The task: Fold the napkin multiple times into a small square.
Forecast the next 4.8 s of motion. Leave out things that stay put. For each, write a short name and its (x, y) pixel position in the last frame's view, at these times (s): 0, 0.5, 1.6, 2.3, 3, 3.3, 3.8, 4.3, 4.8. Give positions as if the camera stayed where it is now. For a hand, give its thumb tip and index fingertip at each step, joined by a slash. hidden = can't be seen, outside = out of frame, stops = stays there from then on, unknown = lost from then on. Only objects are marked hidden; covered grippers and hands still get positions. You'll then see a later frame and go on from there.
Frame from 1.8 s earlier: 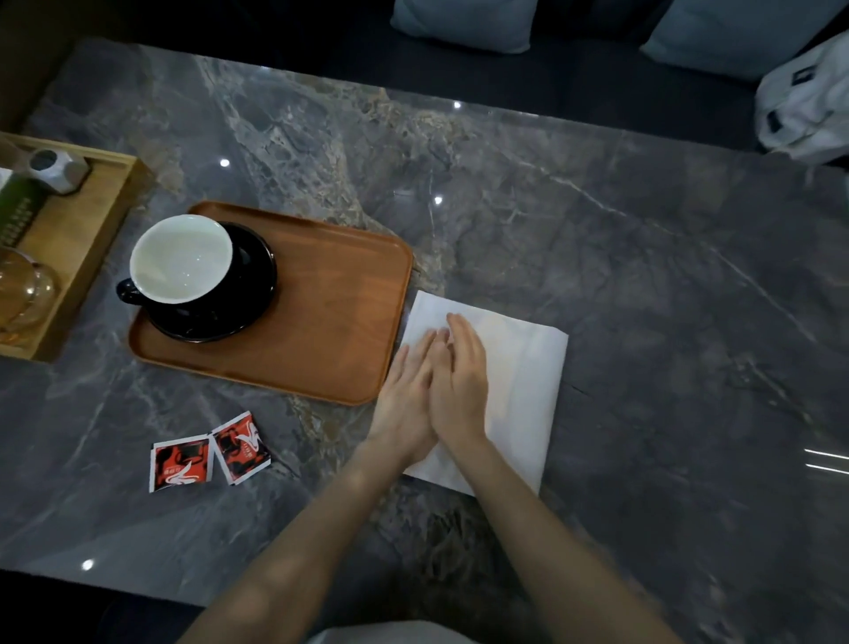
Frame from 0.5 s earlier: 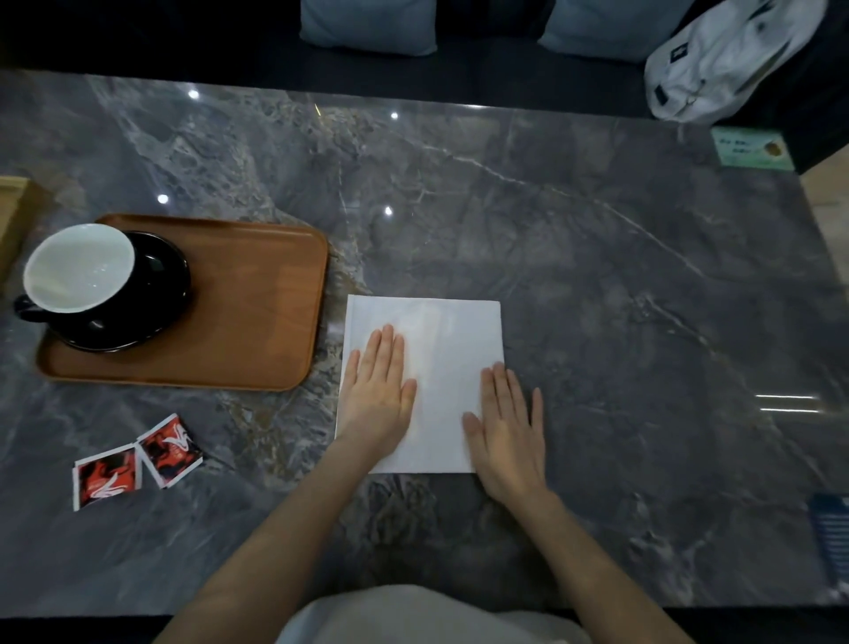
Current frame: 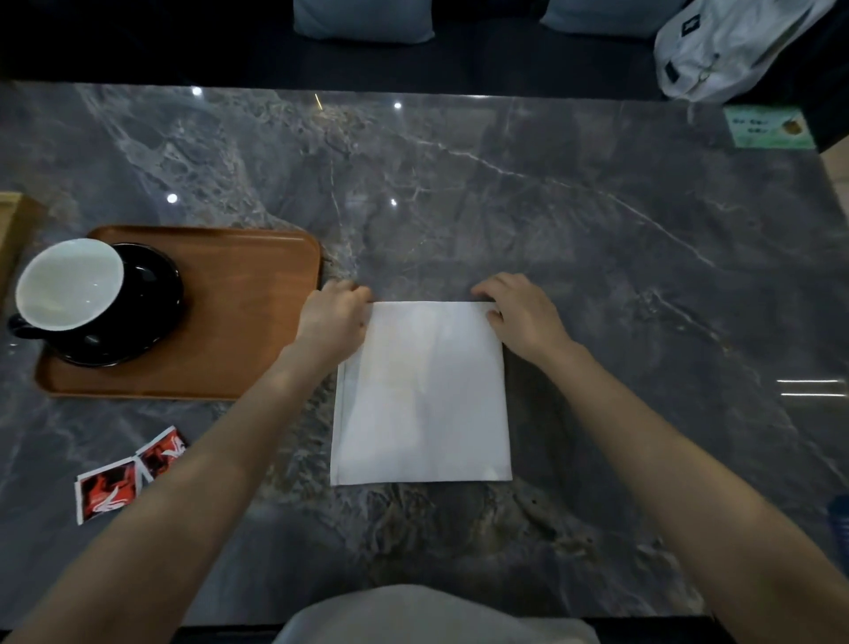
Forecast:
white napkin: (422, 390) (421, 391) (423, 444) (422, 433) (423, 438) (423, 433) (432, 433) (429, 435) (440, 434)
left hand: (357, 310)/(364, 294) (353, 322)/(354, 302) (342, 428)/(349, 415) (335, 481)/(349, 455) (433, 442)/(428, 390) (429, 441)/(422, 391) (375, 426)/(359, 381) (378, 428)/(363, 380) (433, 439)/(421, 385)
right hand: (492, 304)/(476, 287) (494, 314)/(485, 305) (526, 414)/(509, 386) (519, 473)/(498, 450) (407, 416)/(412, 374) (397, 411)/(410, 368) (495, 424)/(528, 382) (485, 450)/(501, 394) (482, 420)/(518, 383)

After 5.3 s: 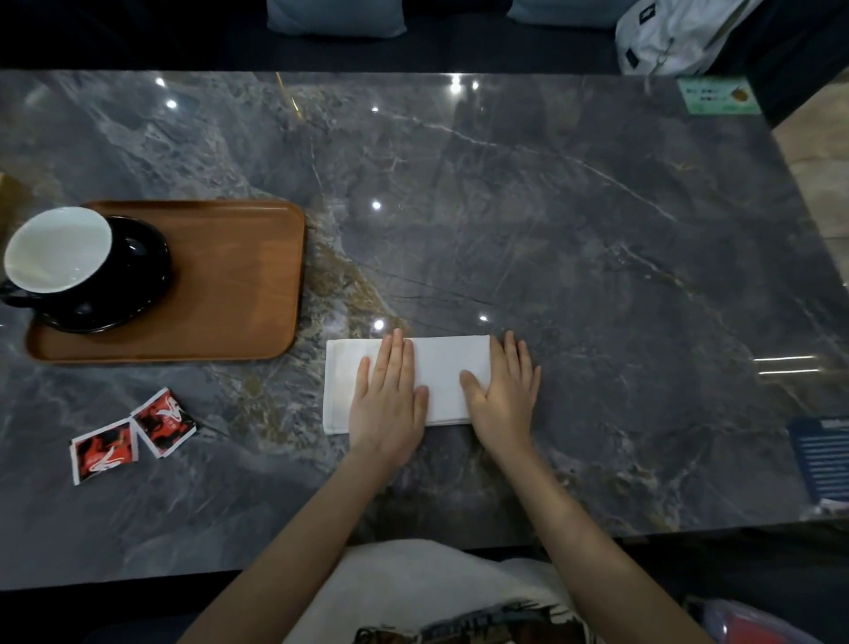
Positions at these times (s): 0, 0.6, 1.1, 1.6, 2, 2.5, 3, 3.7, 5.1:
white napkin: (427, 381) (422, 380) (406, 378) (376, 375) (362, 375) (352, 388) (349, 393) (356, 379) (361, 381)
left hand: (420, 382)/(402, 335) (422, 381)/(405, 335) (437, 434)/(399, 387) (453, 416)/(397, 340) (389, 379)/(365, 340) (347, 400)/(343, 407) (329, 400)/(330, 451) (339, 401)/(324, 372) (344, 410)/(321, 366)
right hand: (466, 368)/(494, 333) (480, 348)/(475, 352) (463, 336)/(460, 344) (422, 335)/(432, 304) (413, 324)/(382, 306) (342, 329)/(342, 339) (326, 340)/(338, 343) (364, 384)/(382, 334) (382, 380)/(402, 342)

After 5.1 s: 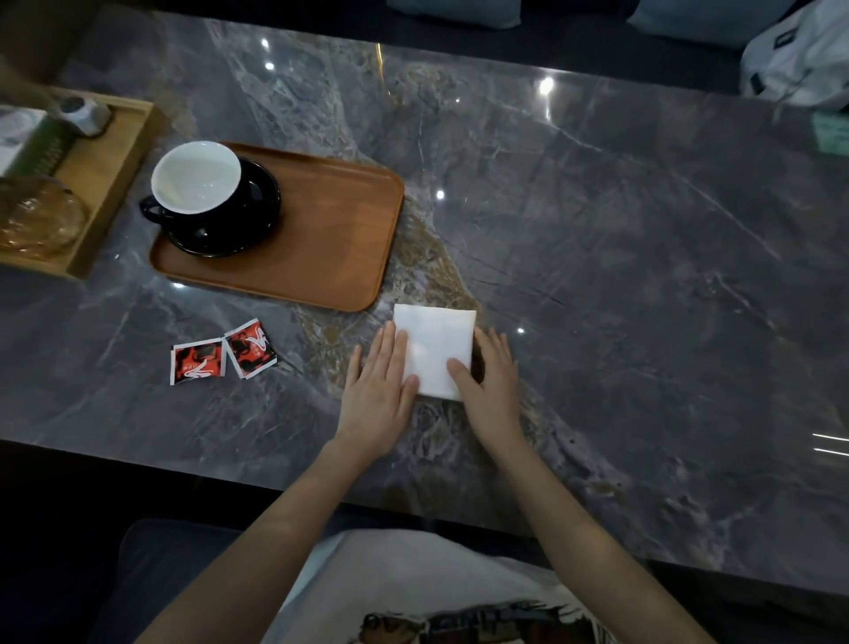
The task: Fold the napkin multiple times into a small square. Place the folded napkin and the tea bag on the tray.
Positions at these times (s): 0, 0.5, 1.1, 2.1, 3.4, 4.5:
white napkin: (434, 351) (396, 335) (322, 214) (346, 194) stops
red and black tea bag packet: (251, 348) (251, 348) (251, 348) (251, 348) (251, 348) (266, 304)
left hand: (412, 373)/(396, 329) (361, 322)/(375, 322) (298, 194)/(305, 206) (324, 179)/(315, 187) (197, 286)/(214, 284) (199, 371)/(206, 344)
right hand: (452, 354)/(475, 323) (416, 323)/(423, 306) (362, 202)/(357, 204) (380, 192)/(382, 202) (257, 319)/(259, 304) (289, 304)/(290, 291)

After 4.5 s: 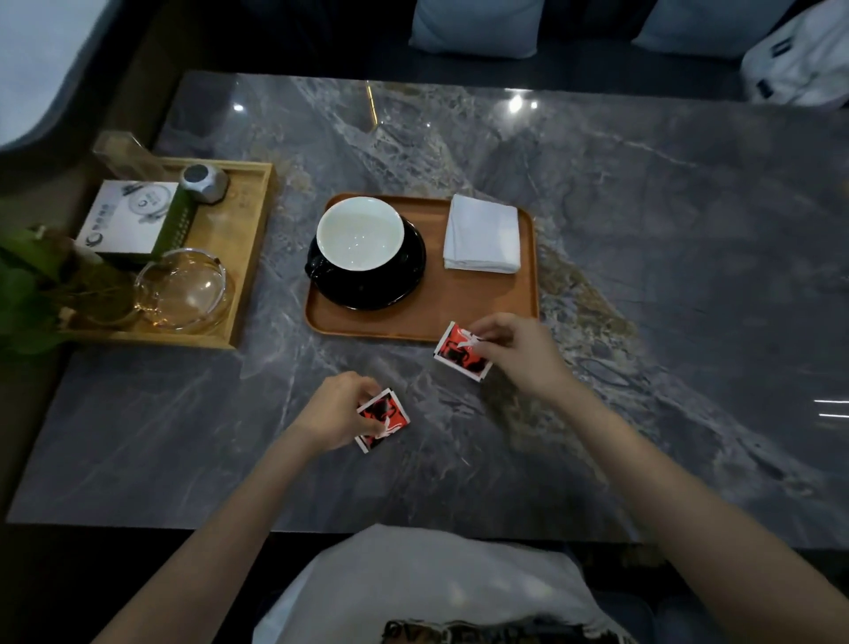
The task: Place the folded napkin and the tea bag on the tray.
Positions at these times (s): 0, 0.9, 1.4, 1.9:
red and black tea bag packet: (379, 418) (487, 294) (509, 296) (494, 323)
red and black tea bag packet: (464, 351) (512, 312) (512, 312) hidden
left hand: (385, 426)/(379, 397) (484, 293)/(481, 272) (484, 290)/(485, 281) (473, 320)/(468, 312)
right hand: (474, 347)/(469, 334) (520, 278)/(506, 283) (527, 302)/(525, 296) (513, 317)/(518, 316)

